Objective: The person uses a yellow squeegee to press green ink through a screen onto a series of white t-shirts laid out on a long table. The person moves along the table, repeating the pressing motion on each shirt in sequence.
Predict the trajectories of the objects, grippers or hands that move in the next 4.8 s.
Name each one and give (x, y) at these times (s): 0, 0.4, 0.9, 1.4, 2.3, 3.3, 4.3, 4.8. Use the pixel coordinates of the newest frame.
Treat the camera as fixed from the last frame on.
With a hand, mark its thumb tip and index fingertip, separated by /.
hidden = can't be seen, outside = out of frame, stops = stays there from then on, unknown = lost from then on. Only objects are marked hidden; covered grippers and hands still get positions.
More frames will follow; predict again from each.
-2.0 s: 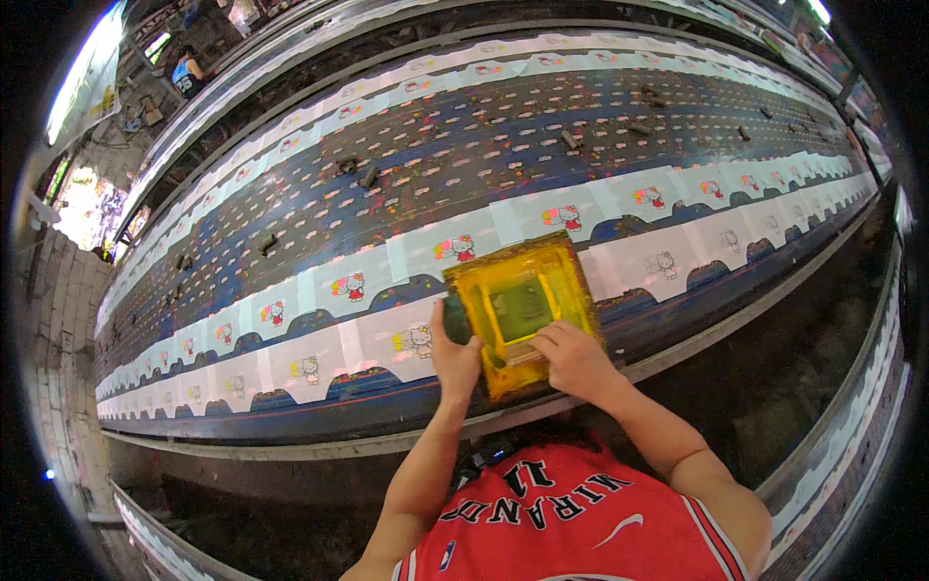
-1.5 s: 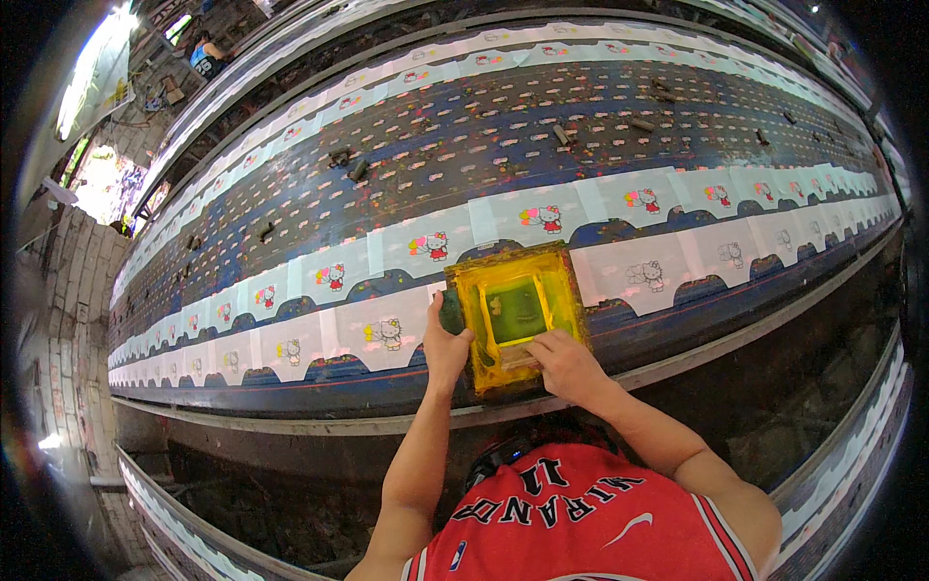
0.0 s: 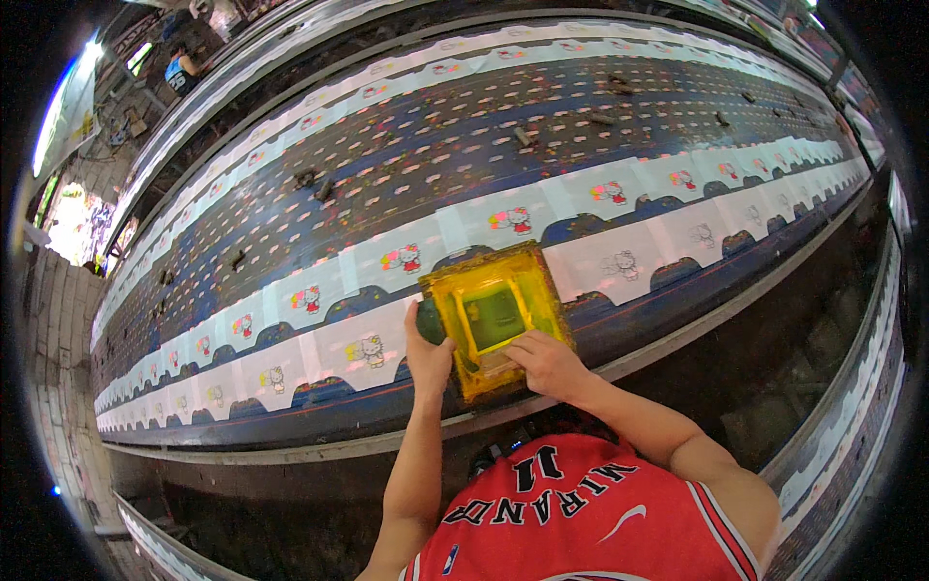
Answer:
yellow ink-stained printing screen frame: (496, 320) (591, 281) (611, 280) (614, 281) (614, 278) (687, 250) stops
small wooden squeegee: (505, 359) (603, 313) (630, 308) (639, 324) (635, 318) (712, 271) (687, 221) (715, 273)
left hand: (451, 340)/(416, 302) (549, 305)/(512, 263) (573, 300)/(539, 262) (573, 300)/(542, 263) (576, 298)/(543, 262) (662, 264)/(637, 231) (666, 265)/(642, 229) (668, 264)/(646, 228)
right hand: (526, 367)/(513, 354) (621, 322)/(612, 309) (648, 317)/(638, 302) (657, 332)/(647, 316) (651, 326)/(644, 313) (723, 279)/(716, 268) (697, 224)/(692, 215) (727, 280)/(721, 268)

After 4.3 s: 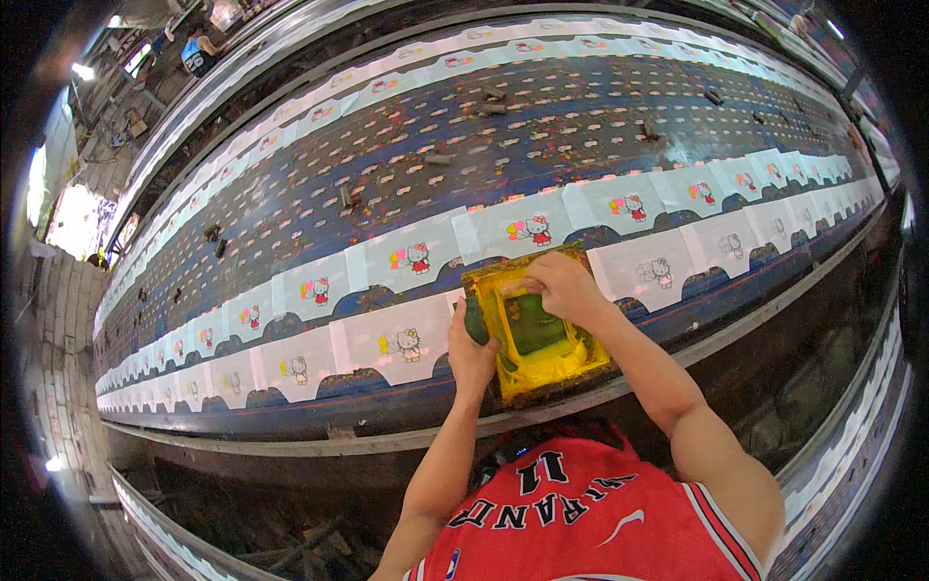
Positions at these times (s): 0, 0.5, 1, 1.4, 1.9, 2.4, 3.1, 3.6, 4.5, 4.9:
yellow ink-stained printing screen frame: (537, 322) (536, 319) (639, 283) (645, 286) (647, 288) (645, 288) (711, 259) (719, 257) (721, 260) (737, 247)
small wooden squeegee: (523, 288) (548, 360) (658, 313) (663, 314) (671, 333) (646, 275) (731, 283) (741, 278) (731, 270) (759, 271)
left hand: (491, 339)/(458, 297) (490, 339)/(458, 298) (597, 302)/(570, 260) (605, 302)/(580, 262) (605, 304)/(580, 262) (609, 305)/(579, 263) (680, 276)/(660, 236) (695, 271)/(675, 235) (697, 274)/(676, 238) (718, 262)/(700, 226)
right hand: (542, 292)/(530, 281) (572, 369)/(558, 355) (674, 322)/(666, 309) (679, 321)/(670, 307) (686, 340)/(678, 325) (661, 276)/(652, 267) (741, 291)/(737, 277) (751, 286)/(746, 274) (741, 273)/(735, 265) (767, 277)/(764, 267)

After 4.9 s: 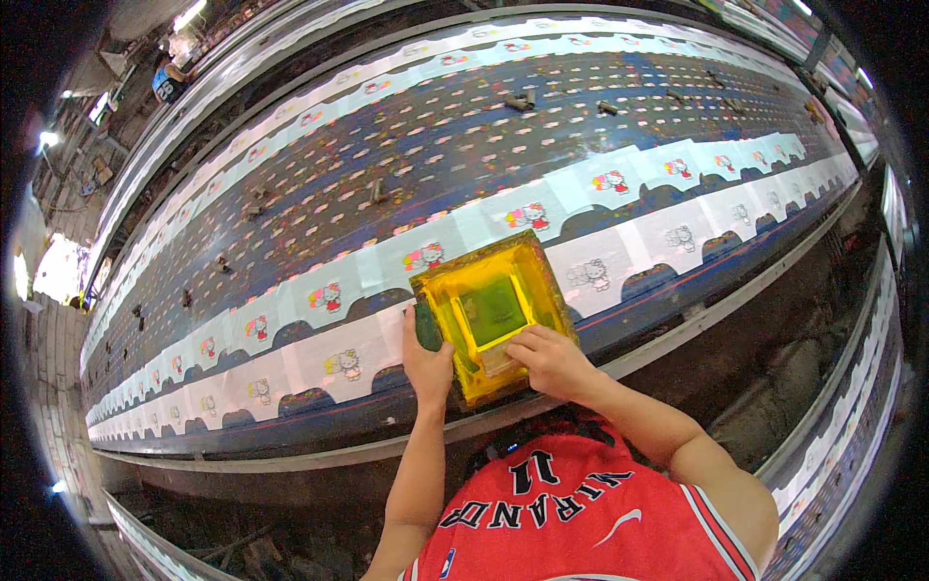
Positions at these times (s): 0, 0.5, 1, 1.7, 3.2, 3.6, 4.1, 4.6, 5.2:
yellow ink-stained printing screen frame: (492, 317) (588, 287) (587, 289) (586, 290) (669, 255) (670, 258) (673, 253) (729, 227) (728, 230)
small wooden squeegee: (504, 356) (601, 315) (609, 335) (595, 321) (697, 289) (663, 225) (694, 278) (749, 244) (756, 256)
left hand: (448, 342)/(411, 304) (544, 309)/(512, 269) (544, 310)/(512, 270) (545, 311)/(513, 271) (638, 271)/(615, 235) (640, 272)/(615, 235) (645, 268)/(621, 231) (709, 239)/(690, 208) (710, 241)/(690, 210)
right hand: (528, 361)/(513, 350) (619, 323)/(608, 313) (629, 339)/(616, 327) (613, 325)/(604, 316) (707, 293)/(699, 282) (672, 227)/(669, 223) (706, 282)/(699, 272) (757, 249)/(752, 241) (763, 261)/(758, 250)

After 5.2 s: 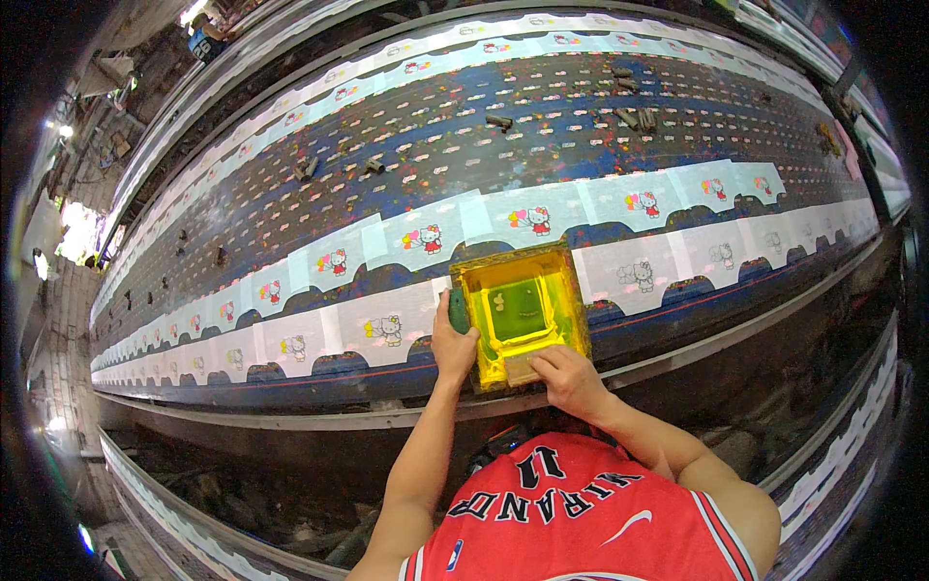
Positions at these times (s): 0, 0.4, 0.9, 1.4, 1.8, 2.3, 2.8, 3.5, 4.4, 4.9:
yellow ink-stained printing screen frame: (520, 315) (521, 316) (522, 314) (620, 288) (626, 290) (626, 291) (630, 290) (629, 290) (699, 268) (707, 269)
small wooden squeegee: (528, 366) (505, 291) (523, 361) (635, 324) (646, 321) (641, 291) (636, 326) (632, 294) (714, 294) (726, 289)
left hand: (472, 329)/(444, 289) (475, 327)/(445, 286) (474, 326)/(446, 286) (574, 302)/(549, 261) (583, 303)/(559, 264) (584, 302)/(560, 264) (581, 286)/(562, 266) (587, 288)/(563, 265) (664, 280)/(643, 247) (678, 279)/(660, 246)
right hand: (549, 374)/(535, 359) (524, 297)/(515, 289) (542, 370)/(532, 360) (650, 332)/(641, 320) (662, 329)/(653, 316) (657, 297)/(649, 285) (650, 318)/(645, 314) (648, 298)/(643, 293) (725, 302)/(719, 291) (736, 298)/(731, 287)

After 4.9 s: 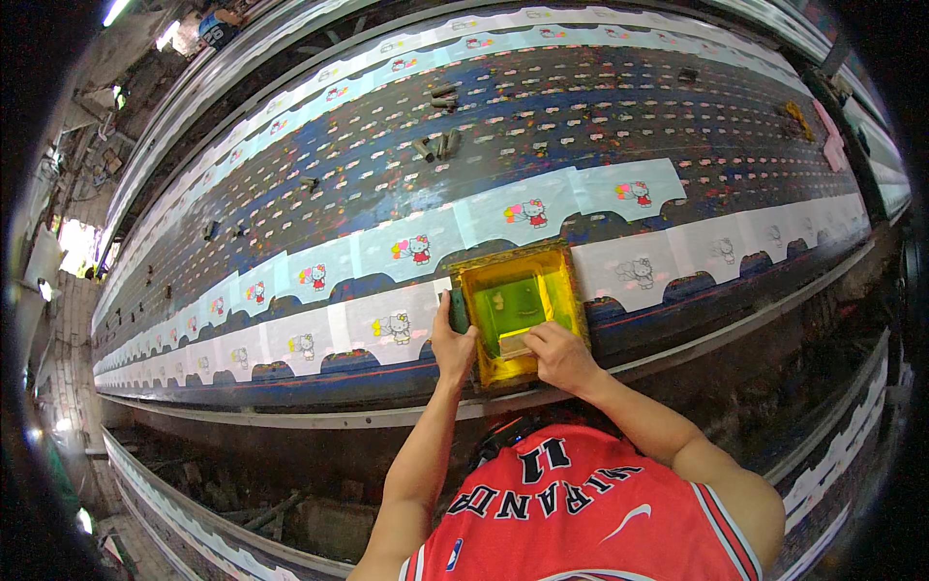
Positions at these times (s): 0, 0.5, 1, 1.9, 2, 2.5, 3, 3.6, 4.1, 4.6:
yellow ink-stained printing screen frame: (518, 312) (521, 313) (520, 314) (625, 284) (624, 285) (627, 287) (623, 288) (674, 263) (707, 263) (706, 264)
small wooden squeegee: (520, 343) (533, 367) (506, 281) (640, 311) (640, 312) (650, 334) (618, 257) (692, 298) (726, 287) (728, 298)
left hand: (471, 325)/(444, 291) (473, 323)/(446, 290) (476, 321)/(449, 287) (585, 298)/(557, 264) (586, 298)/(558, 264) (586, 299)/(559, 264) (584, 299)/(558, 265) (640, 278)/(613, 246) (680, 274)/(658, 241) (678, 274)/(656, 241)
right hand: (538, 353)/(527, 341) (551, 375)/(537, 361) (523, 287)/(515, 282) (653, 320)/(647, 310) (654, 320)/(647, 310) (663, 342)/(654, 329) (635, 264)/(625, 258) (706, 307)/(699, 296) (738, 294)/(731, 283) (737, 302)/(732, 291)

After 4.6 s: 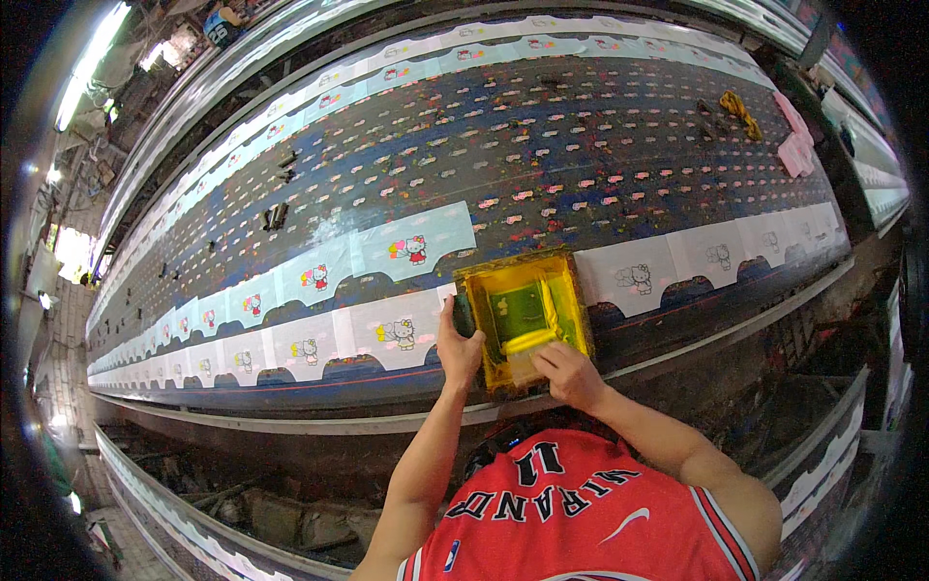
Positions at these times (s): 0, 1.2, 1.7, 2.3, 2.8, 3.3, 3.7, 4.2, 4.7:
yellow ink-stained printing screen frame: (523, 318) (618, 289) (624, 291) (625, 294) (625, 293) (692, 266) (700, 268) stops
small wooden squeegee: (530, 363) (633, 320) (642, 325) (630, 295) (637, 324) (712, 291) (722, 290) (726, 307) (712, 265)
left hand: (477, 330)/(448, 296) (574, 304)/(545, 269) (583, 303)/(555, 268) (586, 304)/(559, 268) (587, 305)/(560, 270) (662, 278)/(639, 246) (673, 279)/(652, 247) stops
right hand: (548, 369)/(536, 356) (649, 329)/(639, 316) (659, 336)/(649, 321) (644, 305)/(636, 292) (652, 331)/(643, 320) (724, 300)/(716, 288) (732, 296)/(725, 286) (735, 313)/(728, 301) (720, 272)/(715, 263)

